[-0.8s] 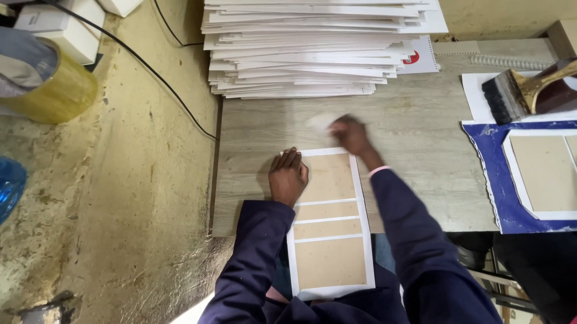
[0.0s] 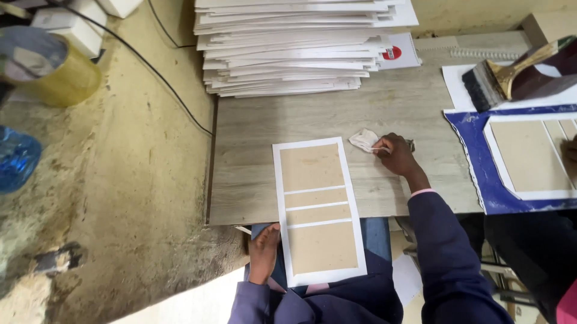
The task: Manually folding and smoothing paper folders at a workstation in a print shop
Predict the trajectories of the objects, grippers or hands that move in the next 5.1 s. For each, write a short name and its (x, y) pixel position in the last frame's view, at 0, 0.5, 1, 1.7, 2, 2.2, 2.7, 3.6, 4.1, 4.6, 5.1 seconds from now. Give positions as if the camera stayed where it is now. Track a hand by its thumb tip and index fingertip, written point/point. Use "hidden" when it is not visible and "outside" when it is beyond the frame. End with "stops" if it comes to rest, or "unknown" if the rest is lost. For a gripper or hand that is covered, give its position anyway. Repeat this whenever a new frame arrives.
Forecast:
white paper-covered cardboard folder: (318, 209) (320, 212) (305, 203) (308, 161) stops
crumpled white wiping cloth: (365, 140) (341, 138) (340, 162) (388, 159) (321, 168) (318, 131) (305, 178) (289, 164) (288, 166) (299, 152) (375, 148)
left hand: (274, 225)/(280, 224) (290, 201)/(291, 196) (283, 187)/(276, 174) (304, 178)/(302, 156) (293, 151)/(281, 137) (293, 152)/(284, 137) (287, 153)/(283, 139) (276, 158)/(279, 145) stops
right hand: (375, 149)/(375, 150) (344, 148)/(342, 145) (352, 165)/(348, 160) (394, 165)/(390, 159) (330, 174)/(325, 175) (326, 139)/(322, 139) (313, 188)/(309, 189) (300, 174)/(297, 176) (296, 173)/(298, 174) (307, 153)/(309, 153) (371, 159)/(374, 160)

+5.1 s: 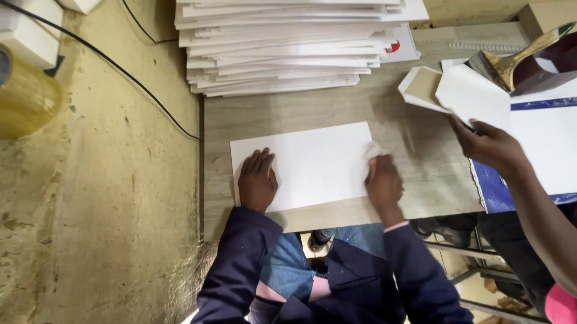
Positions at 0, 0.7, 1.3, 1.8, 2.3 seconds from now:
crumpled white wiping cloth: (374, 152) (290, 123) (339, 120) (266, 193) (279, 136)
left hand: (269, 166)/(273, 155) (304, 179)/(299, 163) (254, 179)/(252, 161) (256, 163)/(252, 145) (252, 155)/(251, 143)
right hand: (370, 163)/(373, 164) (293, 131)/(292, 130) (341, 135)/(341, 132) (280, 206)/(273, 199) (286, 153)/(280, 148)

